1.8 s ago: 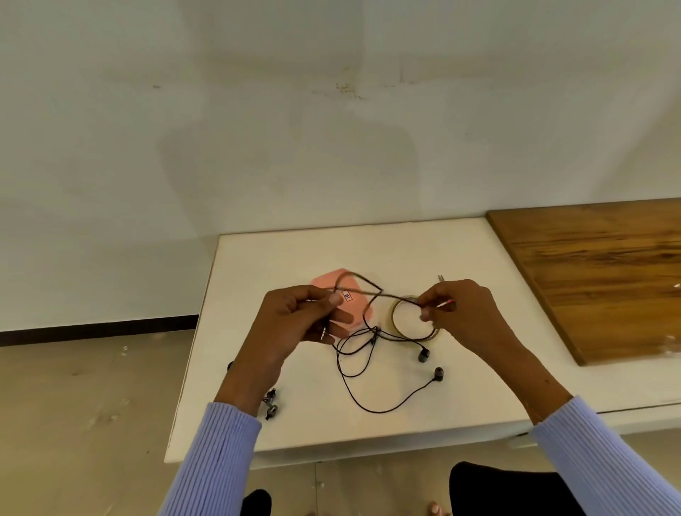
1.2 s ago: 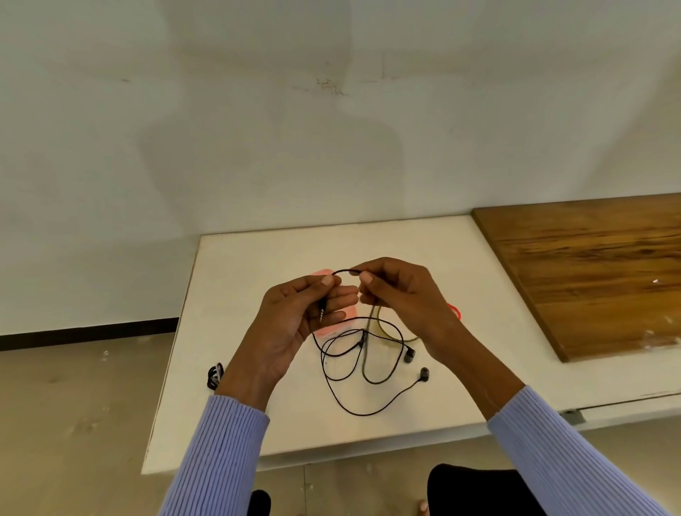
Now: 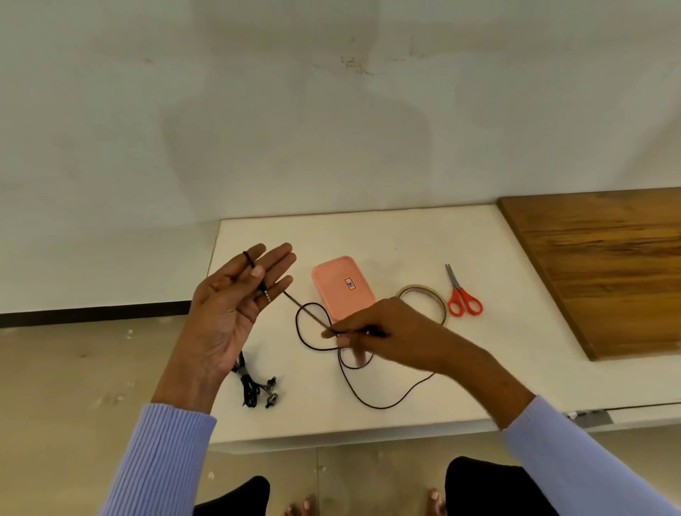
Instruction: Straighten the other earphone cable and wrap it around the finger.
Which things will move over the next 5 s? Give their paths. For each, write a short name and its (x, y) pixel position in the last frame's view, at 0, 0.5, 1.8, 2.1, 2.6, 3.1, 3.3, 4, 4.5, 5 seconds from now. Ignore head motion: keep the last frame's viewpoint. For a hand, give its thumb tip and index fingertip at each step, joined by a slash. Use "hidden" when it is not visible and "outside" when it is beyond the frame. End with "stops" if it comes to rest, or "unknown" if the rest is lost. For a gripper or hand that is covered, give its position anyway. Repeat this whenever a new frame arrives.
black wired earphones: (325, 330) (337, 331) (360, 331) (359, 329) (354, 329) (336, 318) (327, 309) (367, 319) (321, 279) (332, 309)
left hand: (263, 269)/(273, 249) (338, 292)/(308, 240) (353, 352)/(383, 296) (351, 355)/(381, 297) (353, 363)/(387, 305) (334, 277)/(325, 247) (338, 295)/(309, 253) (369, 344)/(400, 290) (323, 267)/(297, 238) (340, 314)/(340, 265)
right hand: (337, 335)/(322, 328) (336, 334)/(334, 334) (366, 298)/(360, 288) (369, 290)/(363, 281) (361, 292)/(355, 286) (322, 313)/(327, 330) (328, 322)/(324, 320) (375, 270)/(368, 265) (334, 304)/(330, 298) (355, 281)/(351, 280)

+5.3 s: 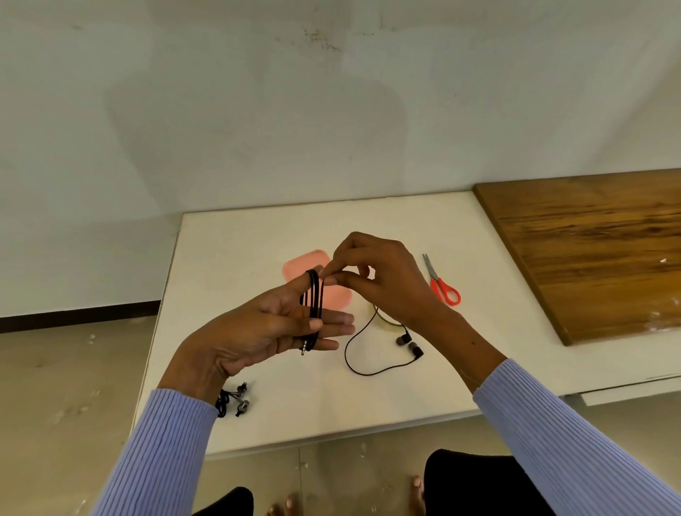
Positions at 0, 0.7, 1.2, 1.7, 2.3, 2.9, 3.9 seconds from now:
black wired earphones: (315, 309) (320, 325) (327, 332) (297, 274) (274, 271) (285, 274) (334, 331)
left hand: (325, 325)/(341, 275) (329, 352)/(347, 288) (330, 355)/(366, 294) (307, 270)/(311, 239) (276, 259)/(274, 251) (290, 268)/(272, 232) (334, 350)/(367, 293)
right hand: (325, 275)/(320, 272) (344, 272)/(337, 266) (341, 276)/(334, 275) (316, 290)/(312, 295) (322, 297)/(316, 293) (317, 309)/(317, 310) (348, 269)/(344, 267)

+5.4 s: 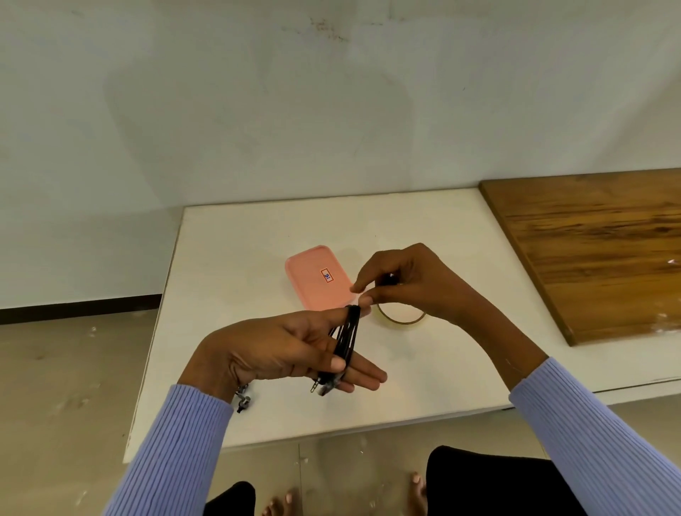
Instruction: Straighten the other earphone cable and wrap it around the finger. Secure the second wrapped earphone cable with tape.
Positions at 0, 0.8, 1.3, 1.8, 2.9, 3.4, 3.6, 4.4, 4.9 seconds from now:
black wired earphones: (344, 345) (344, 305) (356, 289) (359, 295) (337, 280) (329, 275) (327, 276) (313, 276) (328, 276)
roll of clear tape: (400, 309) (400, 309) (400, 309) (400, 309) (400, 309) (400, 309) (400, 309) (400, 309) (393, 283)
left hand: (346, 367)/(381, 308) (331, 313)/(356, 294) (366, 301)/(361, 289) (359, 302)/(359, 314) (338, 270)/(349, 270) (329, 266)/(338, 262) (329, 266)/(339, 264) (313, 263)/(328, 269) (331, 265)/(343, 271)
right hand: (361, 298)/(352, 288) (370, 283)/(354, 280) (370, 273)/(362, 271) (368, 276)/(360, 276) (347, 262)/(343, 258) (339, 266)/(335, 258) (337, 267)/(329, 262) (390, 277)/(394, 282) (385, 304)/(391, 301)

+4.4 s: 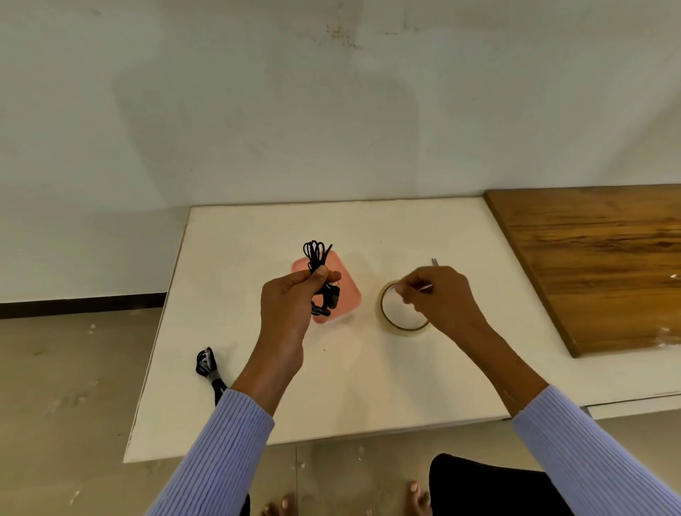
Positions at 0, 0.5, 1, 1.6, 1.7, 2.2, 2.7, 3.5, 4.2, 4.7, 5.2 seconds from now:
black wired earphones: (321, 280) (336, 280) (341, 279) (347, 286) (345, 284) (332, 269) (342, 269) (350, 276) (346, 284) (370, 280) (395, 274)
roll of clear tape: (403, 306) (411, 292) (380, 273) (398, 288) (396, 287) (404, 276) (380, 282) (393, 300) (427, 341) (493, 366) (501, 363)
left hand: (321, 267)/(336, 273) (339, 270)/(351, 277) (348, 267)/(364, 276) (353, 277)/(368, 289) (349, 275)/(364, 288) (335, 261)/(351, 269) (346, 257)/(359, 264) (357, 263)/(368, 271) (360, 276)/(365, 281) (379, 271)/(389, 285) (403, 262)/(419, 279)
right hand: (396, 283)/(400, 289) (391, 310)/(397, 307) (385, 294)/(392, 292) (413, 246)/(380, 262) (414, 246)/(383, 264) (405, 263)/(405, 258) (373, 280)/(366, 264) (373, 280)/(370, 277) (403, 303)/(402, 300) (430, 286)/(422, 287) (415, 270)/(415, 272)

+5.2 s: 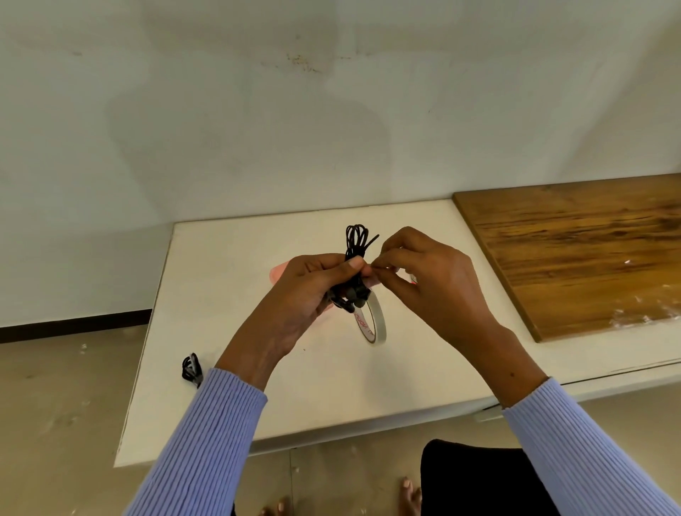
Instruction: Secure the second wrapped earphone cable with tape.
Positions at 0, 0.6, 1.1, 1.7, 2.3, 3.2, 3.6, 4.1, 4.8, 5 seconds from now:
black wired earphones: (353, 271) (342, 264) (327, 257) (348, 231) (378, 242) (370, 232) (371, 232) (368, 233) (359, 232) (357, 233)
roll of clear tape: (369, 317) (366, 312) (372, 315) (371, 314) (370, 313) (366, 311) (374, 303) (370, 308) (363, 305) (363, 307)
red-handled scissors: (410, 296) (410, 296) (410, 296) (410, 296) (418, 275) (418, 287) (415, 281) (401, 297) (381, 296) (383, 302)
left hand: (360, 260)/(374, 275) (348, 251)/(371, 267) (333, 244)/(352, 260) (350, 219)/(372, 235) (382, 231)/(402, 241) (372, 221)/(392, 228) (373, 223)/(394, 231) (370, 222)/(390, 232) (360, 222)/(381, 229) (359, 222)/(380, 229)
right hand: (370, 267)/(373, 269) (381, 262)/(365, 255) (364, 290)/(349, 278) (371, 309)/(367, 300) (407, 298)/(411, 281) (413, 303)/(422, 291) (411, 300)/(410, 289) (399, 308)/(407, 306) (382, 300)/(388, 301) (387, 309)/(395, 305)

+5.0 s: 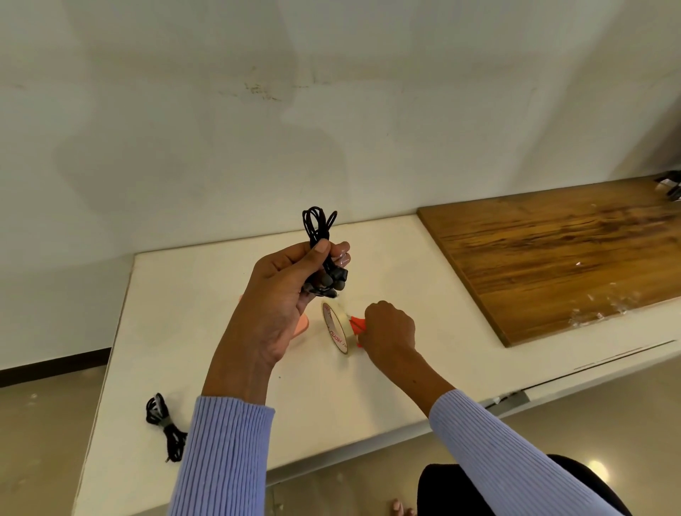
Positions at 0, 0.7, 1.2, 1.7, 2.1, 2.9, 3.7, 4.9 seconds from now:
black wired earphones: (322, 255) (315, 255) (324, 255) (324, 256) (305, 262) (349, 310) (338, 296) (276, 321)
roll of clear tape: (336, 328) (335, 326) (334, 322) (342, 317) (359, 311) stops
red-handled scissors: (354, 321) (370, 329) (346, 324) (362, 312) (376, 305) (393, 292) (398, 304) (399, 303)
left hand: (324, 244)/(345, 250) (315, 244)/(337, 251) (324, 244)/(346, 251) (325, 247)/(343, 247) (304, 252)/(323, 249) (349, 299)/(364, 298) (338, 285)/(355, 286) (275, 307)/(291, 303)
right hand: (361, 327)/(369, 322) (369, 312)/(337, 343) (354, 309)/(310, 330) (356, 306)/(338, 318) (366, 293)/(364, 304) (397, 276)/(385, 291) (397, 308)/(400, 309) (327, 326)/(324, 319)

